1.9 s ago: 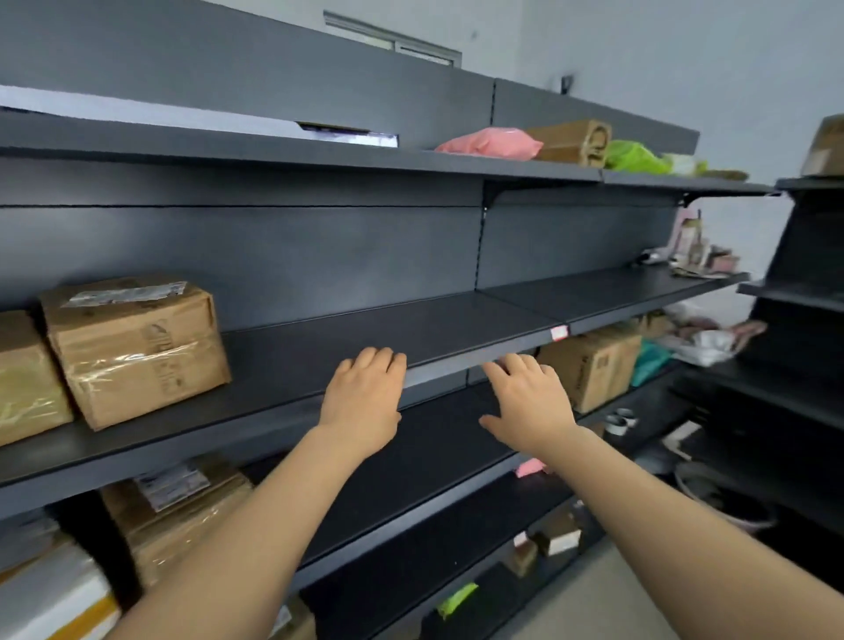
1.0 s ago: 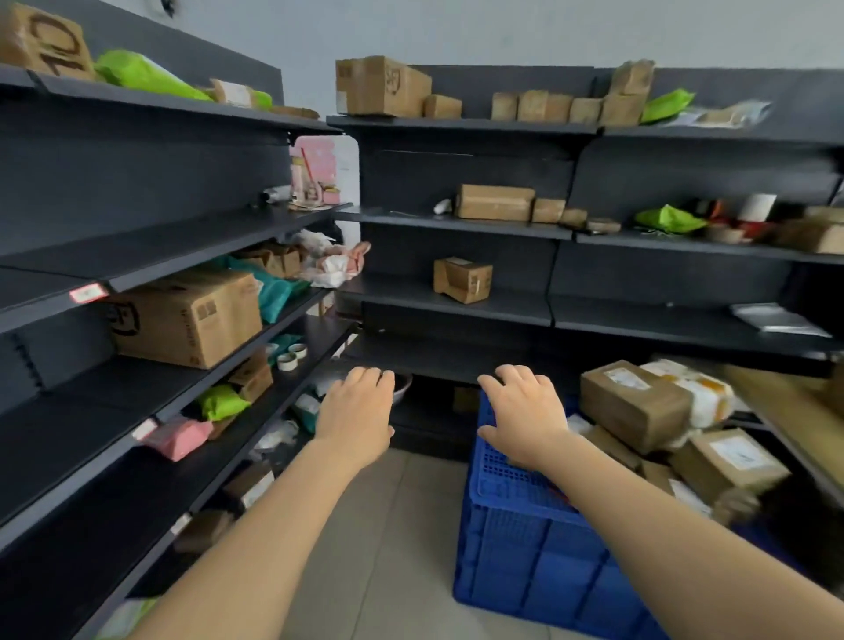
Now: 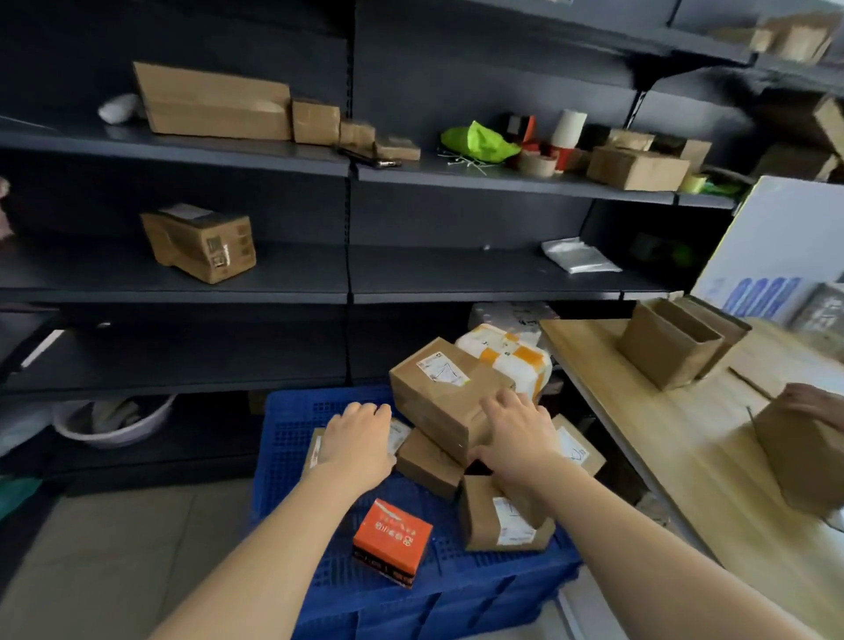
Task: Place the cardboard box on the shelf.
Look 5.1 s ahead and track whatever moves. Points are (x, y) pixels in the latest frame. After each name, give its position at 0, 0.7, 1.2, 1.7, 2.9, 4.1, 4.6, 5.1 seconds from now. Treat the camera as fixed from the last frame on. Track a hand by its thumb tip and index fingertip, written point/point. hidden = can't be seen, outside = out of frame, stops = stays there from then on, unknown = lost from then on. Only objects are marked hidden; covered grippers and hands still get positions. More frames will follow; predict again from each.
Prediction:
large cardboard box with torn label: (448, 393) (454, 386) (447, 395) (358, 375) hidden hidden hidden hidden
left hand: (395, 446)/(387, 398) (465, 411)/(434, 407) (450, 412)/(426, 405) (356, 421)/(324, 396) unknown
right hand: (468, 445)/(480, 400) (493, 395)/(496, 375) (478, 389)/(489, 380) (402, 383)/(411, 363) unknown

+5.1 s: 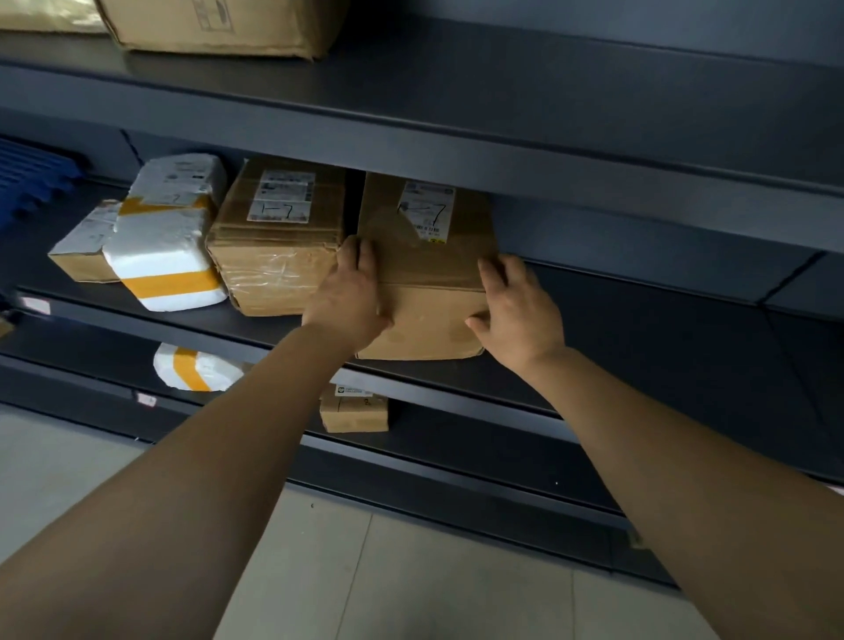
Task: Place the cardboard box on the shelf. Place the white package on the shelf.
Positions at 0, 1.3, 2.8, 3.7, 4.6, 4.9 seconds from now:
left hand: (393, 322)/(364, 234) (665, 571)/(766, 487) unknown
right hand: (467, 314)/(483, 256) outside unknown

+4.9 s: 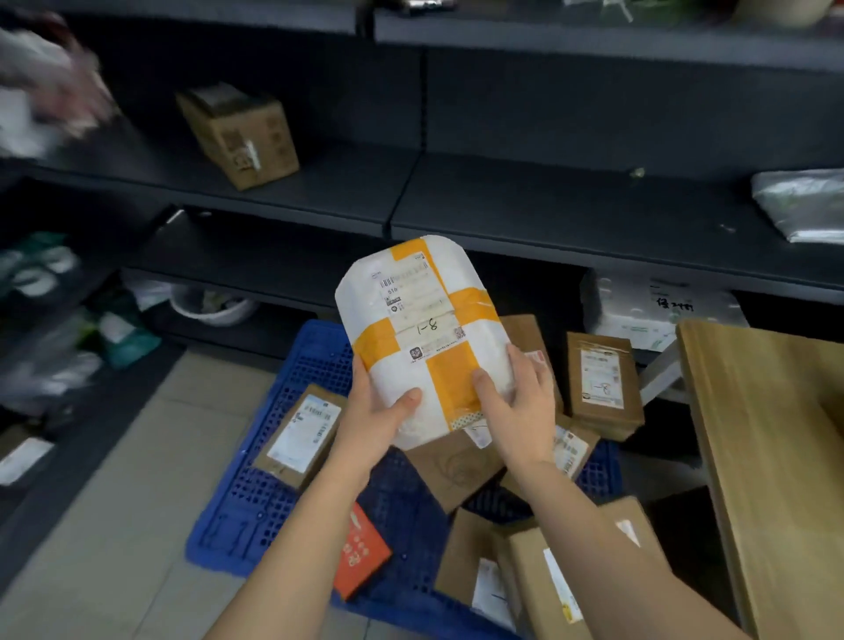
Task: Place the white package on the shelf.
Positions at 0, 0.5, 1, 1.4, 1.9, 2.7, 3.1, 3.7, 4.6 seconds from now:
white package with orange tape: (422, 337) outside hidden hidden hidden outside outside outside outside
left hand: (419, 384)/(376, 336) outside unknown
right hand: (477, 369)/(510, 344) outside/(43, 411) outside outside outside outside outside outside outside

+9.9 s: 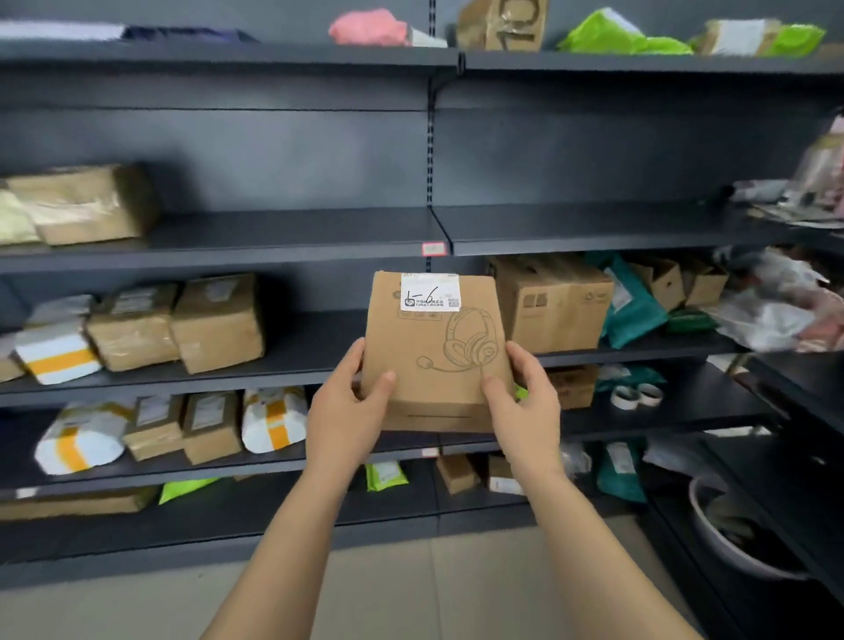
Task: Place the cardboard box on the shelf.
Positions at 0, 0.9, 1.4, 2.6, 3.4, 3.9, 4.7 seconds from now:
cardboard box with headphone drawing: (435, 350) (225, 202) (190, 200) (187, 209) stops
left hand: (388, 367)/(358, 330) (201, 236)/(164, 187) (170, 220)/(134, 185) (195, 235)/(205, 208) (337, 347)/(361, 307) (461, 570)/(516, 522) unknown
right hand: (489, 371)/(505, 337) (246, 227)/(262, 180) (204, 209)/(221, 179) (253, 240)/(264, 207) (396, 400)/(431, 358) outside unknown

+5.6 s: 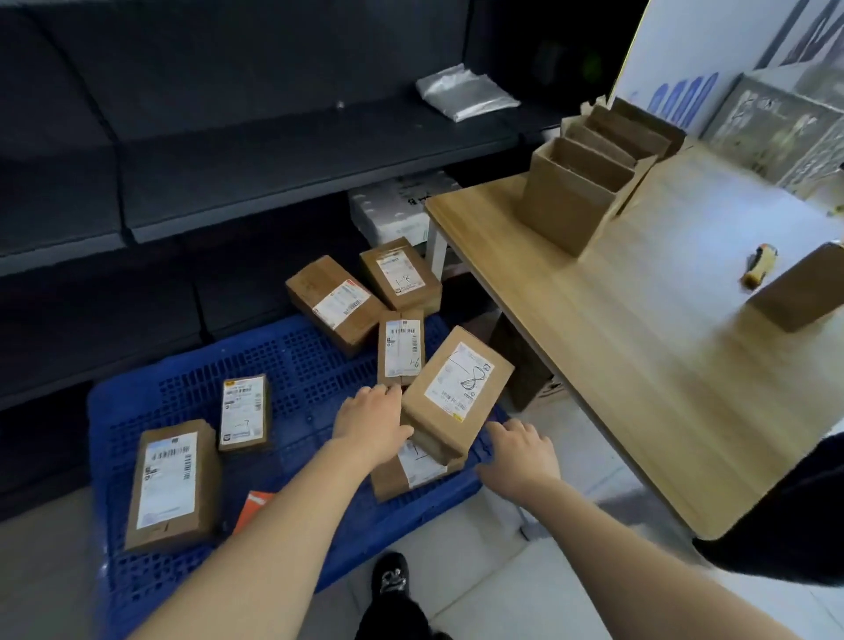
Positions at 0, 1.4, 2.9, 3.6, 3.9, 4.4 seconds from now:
cardboard box with large handwritten 1-8 label: (456, 389) (307, 391) hidden hidden hidden hidden
left hand: (413, 422)/(398, 386) (295, 456)/(274, 425) unknown
right hand: (474, 460)/(486, 433) (368, 392)/(358, 361) unknown

